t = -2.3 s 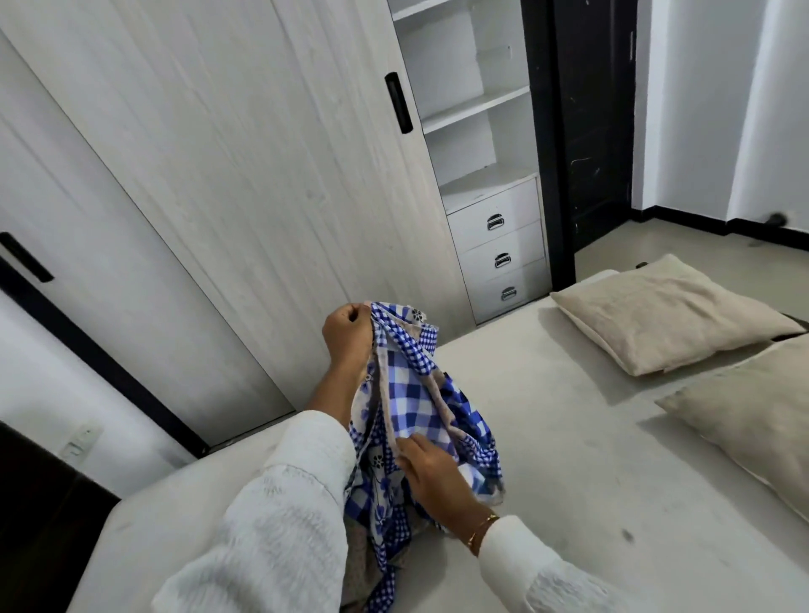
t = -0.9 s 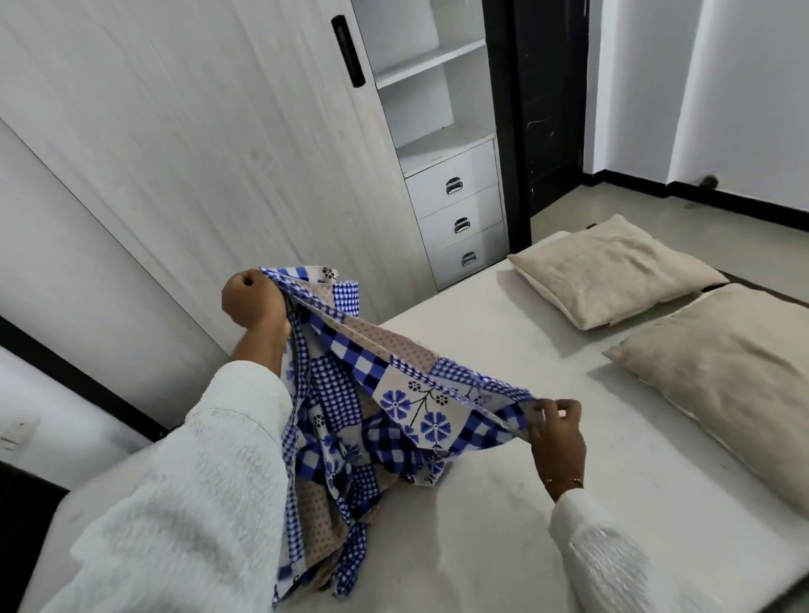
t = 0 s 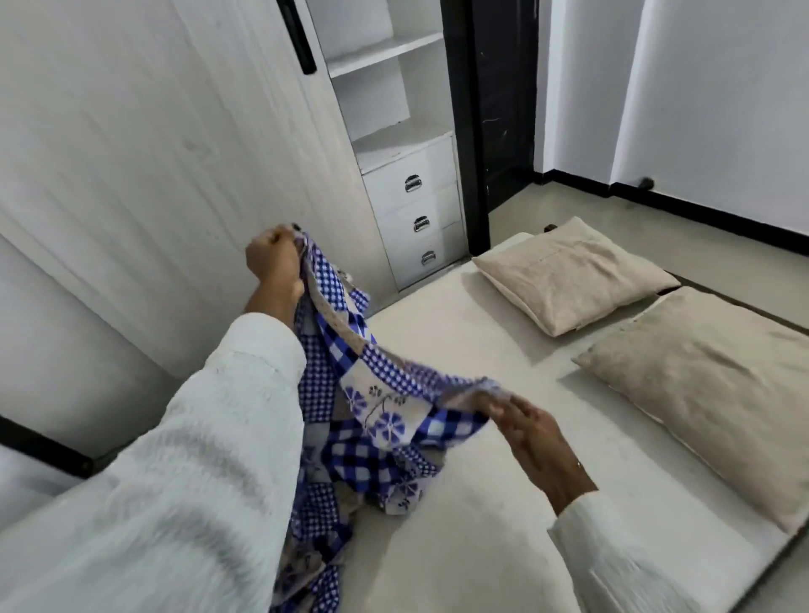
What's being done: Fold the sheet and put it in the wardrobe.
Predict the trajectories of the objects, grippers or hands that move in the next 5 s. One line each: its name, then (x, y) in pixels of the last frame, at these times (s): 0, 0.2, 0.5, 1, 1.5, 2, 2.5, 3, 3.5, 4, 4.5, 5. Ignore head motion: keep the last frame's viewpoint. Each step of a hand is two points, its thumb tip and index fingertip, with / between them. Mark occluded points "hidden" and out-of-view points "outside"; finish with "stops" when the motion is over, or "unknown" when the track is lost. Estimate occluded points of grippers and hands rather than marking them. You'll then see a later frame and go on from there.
blue and beige patchwork sheet: (360, 423) (375, 432) (365, 443) (269, 550) (267, 579) (274, 576) (308, 539) (334, 527) (346, 510) (338, 506) (341, 478) (311, 416)
left hand: (295, 239)/(299, 241) (323, 261)/(324, 256) (259, 319)/(268, 309) (366, 426)/(361, 417) (370, 448)/(369, 440) (392, 457)/(387, 455) (448, 527)/(454, 523) (476, 573)/(474, 569) (444, 532)/(444, 532) (386, 451)/(396, 448) (323, 458)/(334, 447) (94, 370)/(119, 337)
right hand: (488, 398)/(479, 394) (486, 390)/(487, 383) (488, 405)/(494, 405) (395, 418)/(395, 410) (382, 443)/(389, 419) (408, 450)/(386, 432) (495, 472)/(461, 468) (510, 526)/(490, 505) (498, 462)/(487, 463) (464, 415)/(460, 412) (451, 385)/(449, 379) (409, 245)/(380, 221)

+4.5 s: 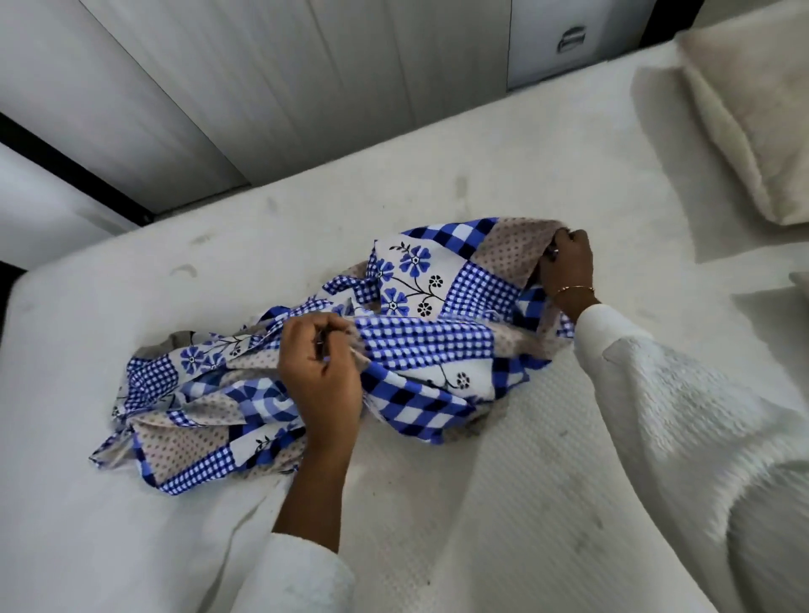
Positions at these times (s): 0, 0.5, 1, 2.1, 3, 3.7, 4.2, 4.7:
blue and beige patchwork sheet: (360, 348) (279, 286) (164, 171) (340, 438) (362, 436) (380, 473) (380, 414) (417, 321)
right hand: (554, 258)/(554, 248) outside outside (663, 485)/(670, 459) (721, 459)/(706, 421) (774, 466)/(804, 487) (775, 456)/(763, 455) (750, 330)/(751, 366)

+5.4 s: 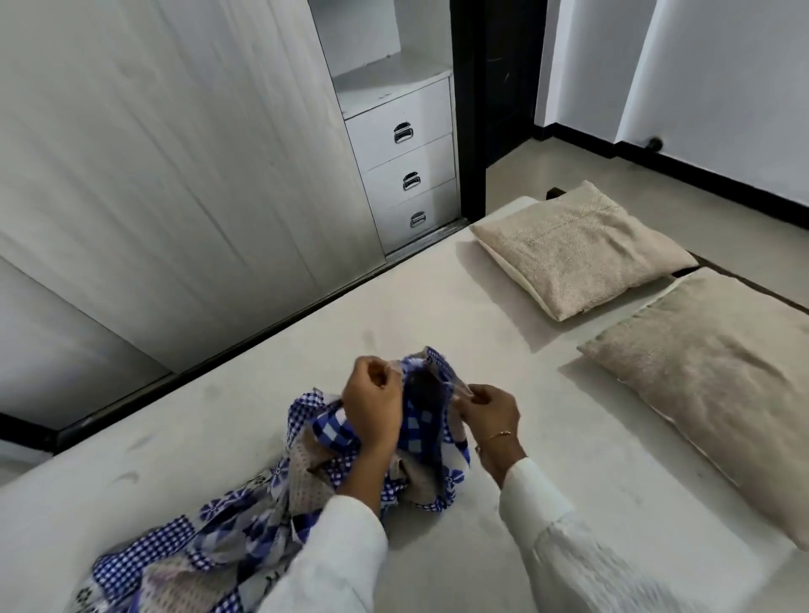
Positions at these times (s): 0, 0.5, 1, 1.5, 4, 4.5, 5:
blue and beige patchwork sheet: (310, 487) (289, 546) (283, 576) outside hidden hidden outside
left hand: (388, 366)/(387, 369) (440, 439)/(437, 430) (389, 420)/(385, 404) (175, 309)/(169, 262) unknown
right hand: (453, 395)/(458, 392) (443, 430)/(447, 415) (448, 430)/(440, 386) (379, 341)/(377, 311) unknown

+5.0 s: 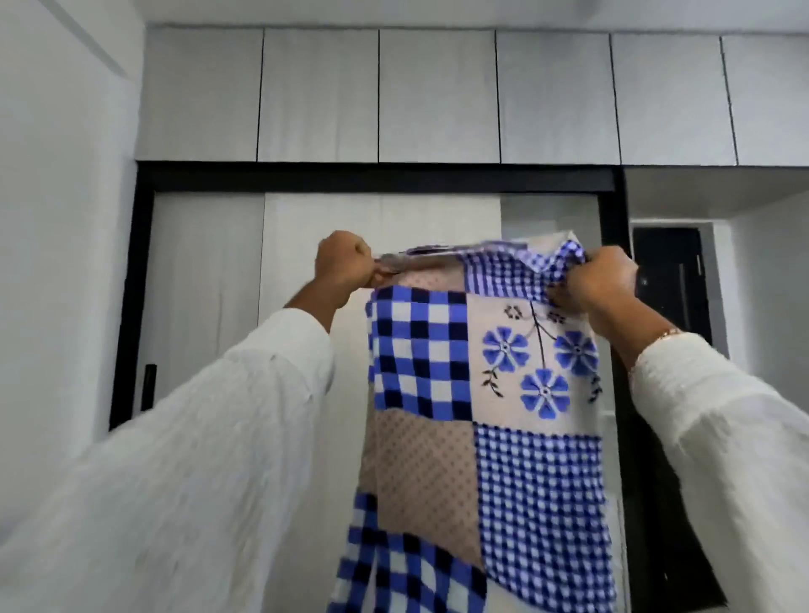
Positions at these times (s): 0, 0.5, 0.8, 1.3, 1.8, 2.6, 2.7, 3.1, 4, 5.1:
blue and beige patchwork sheet: (478, 430) (515, 532) (511, 585) outside outside outside outside outside outside outside
left hand: (360, 263)/(366, 257) (466, 349)/(458, 341) (473, 380)/(456, 375) (483, 600)/(481, 612) outside outside outside outside outside outside
right hand: (570, 267)/(570, 269) (466, 344)/(457, 320) (472, 387)/(482, 389) (493, 385)/(486, 378) (553, 405)/(539, 402) (594, 398)/(582, 396) (594, 408)/(584, 409) (617, 408)/(609, 415) (628, 399)/(620, 407) (665, 420)/(653, 421)

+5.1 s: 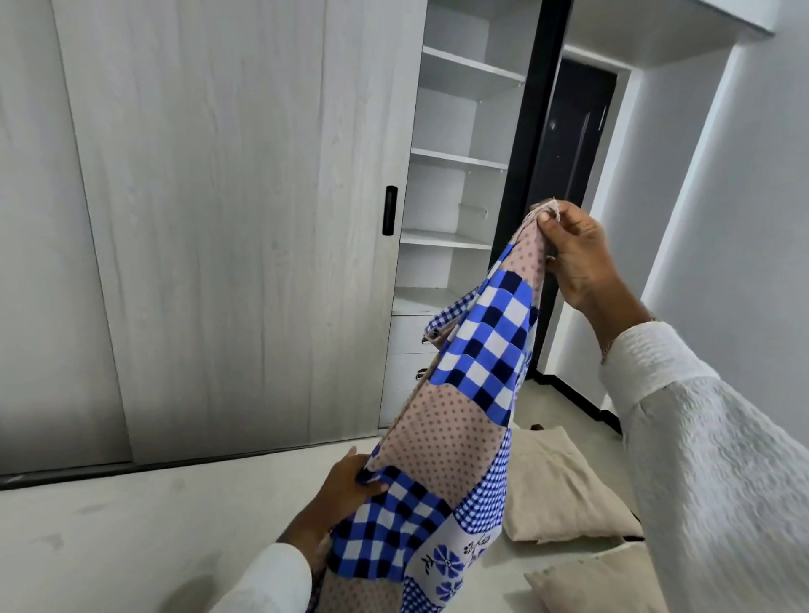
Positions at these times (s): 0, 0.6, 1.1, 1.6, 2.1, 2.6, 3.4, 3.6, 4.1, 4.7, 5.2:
blue and beige patchwork sheet: (442, 442) (435, 446) (411, 446) (433, 475) (419, 485) (416, 505) outside outside (325, 575) (342, 435) (363, 327)
left hand: (388, 480)/(390, 467) (372, 454)/(349, 477) (339, 427)/(306, 448) (371, 509)/(341, 509) (367, 487)/(346, 489) (353, 474)/(345, 472) (339, 540)/(353, 545) (308, 526)/(320, 537) (295, 416)/(320, 422) (258, 220)/(252, 228) (230, 119)/(223, 130)
right hand: (541, 212)/(530, 211) (565, 221)/(556, 220) (577, 255)/(570, 250) (573, 265)/(567, 258) (579, 281)/(570, 277) (610, 330)/(601, 320) (357, 384)/(344, 370) (385, 454)/(381, 453) (455, 483)/(417, 486) (432, 262)/(455, 269) (446, 138)/(470, 110)

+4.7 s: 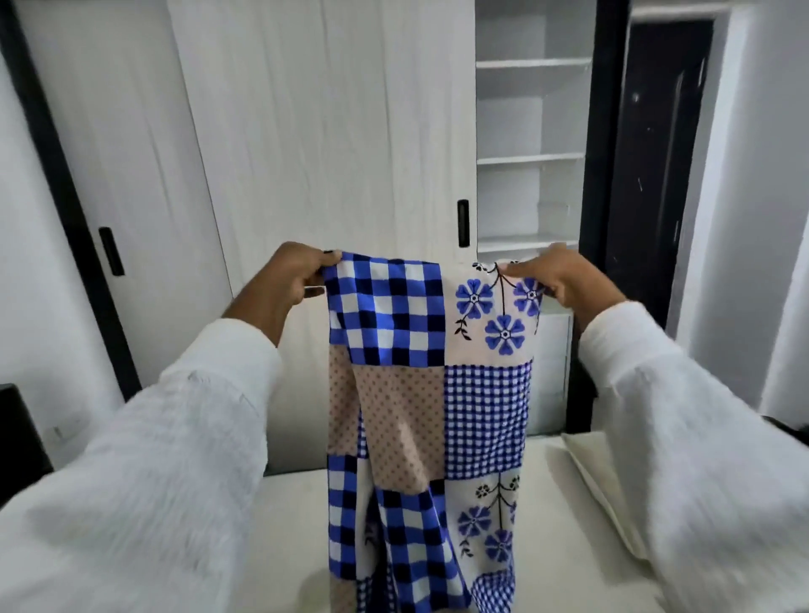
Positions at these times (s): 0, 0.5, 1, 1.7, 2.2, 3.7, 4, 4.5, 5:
blue and beige patchwork sheet: (430, 430) (438, 332) (424, 340) (417, 310) (405, 269) outside outside outside outside
left hand: (343, 253)/(339, 260) (316, 181)/(312, 189) (295, 146)/(297, 155) (350, 175)/(358, 176) (296, 173)/(318, 173) outside outside outside outside
right hand: (493, 266)/(519, 269) (487, 155)/(509, 124) (508, 156)/(505, 130) (444, 195)/(440, 191) (485, 192)/(482, 173) outside outside outside (403, 605)/outside

